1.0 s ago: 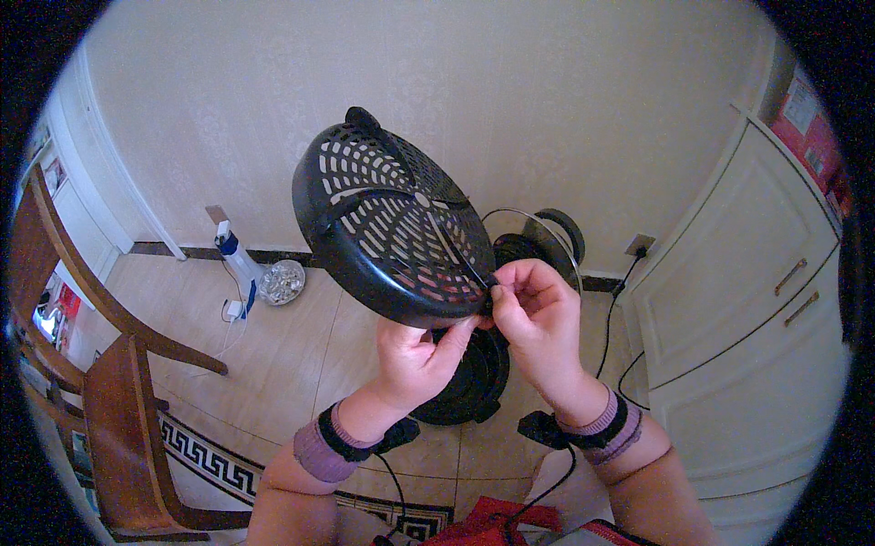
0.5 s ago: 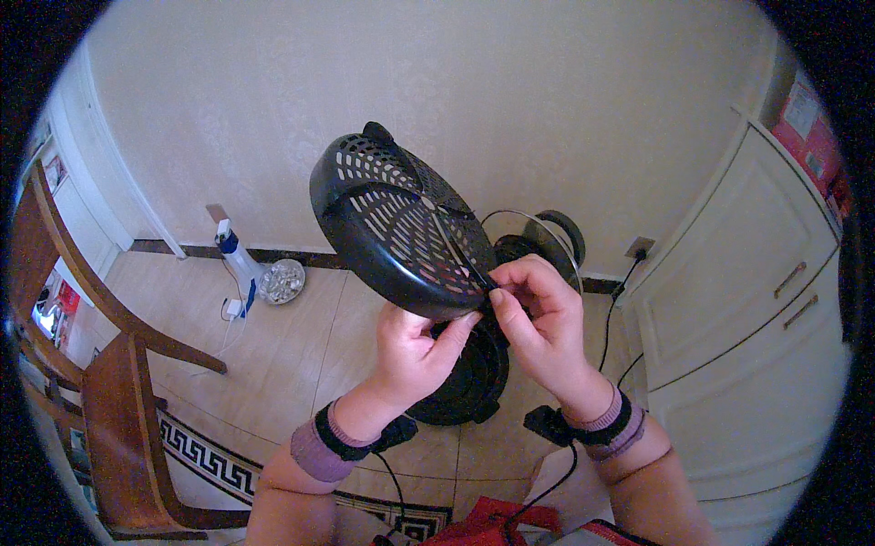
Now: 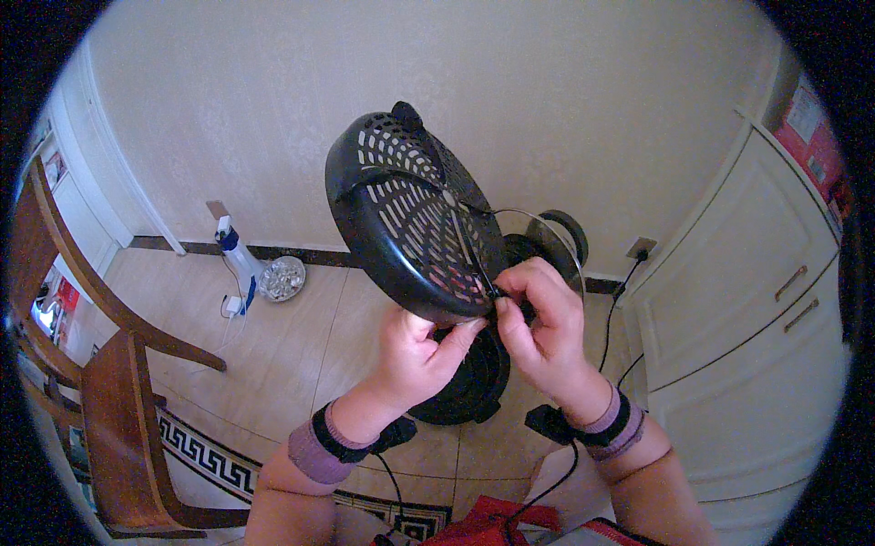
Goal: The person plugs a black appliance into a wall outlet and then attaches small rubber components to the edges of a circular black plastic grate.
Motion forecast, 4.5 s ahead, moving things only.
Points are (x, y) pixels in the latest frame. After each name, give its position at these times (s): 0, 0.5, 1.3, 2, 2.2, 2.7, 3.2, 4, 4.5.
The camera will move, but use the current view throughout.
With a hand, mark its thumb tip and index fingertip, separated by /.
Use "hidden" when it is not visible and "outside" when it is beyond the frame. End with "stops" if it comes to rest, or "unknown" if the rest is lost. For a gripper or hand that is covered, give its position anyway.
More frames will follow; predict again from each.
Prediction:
round black slotted grate: (418, 216) (424, 208) (478, 197) (416, 236) (414, 242) (416, 261) (459, 335) (464, 339) (455, 345)
left hand: (478, 317)/(478, 301) (455, 298)/(448, 267) (442, 278)/(394, 223) (319, 217)/(364, 217) (335, 235)/(352, 223) (350, 246)/(361, 239) (403, 296)/(388, 295) (386, 297)/(383, 300) (378, 307)/(371, 305)
right hand: (505, 305)/(504, 286) (533, 245)/(522, 233) (532, 259)/(534, 229) (483, 306)/(475, 290) (488, 313)/(468, 300) (495, 271)/(491, 251) (518, 324)/(515, 318) (509, 336)/(511, 336) (490, 344)/(492, 335)

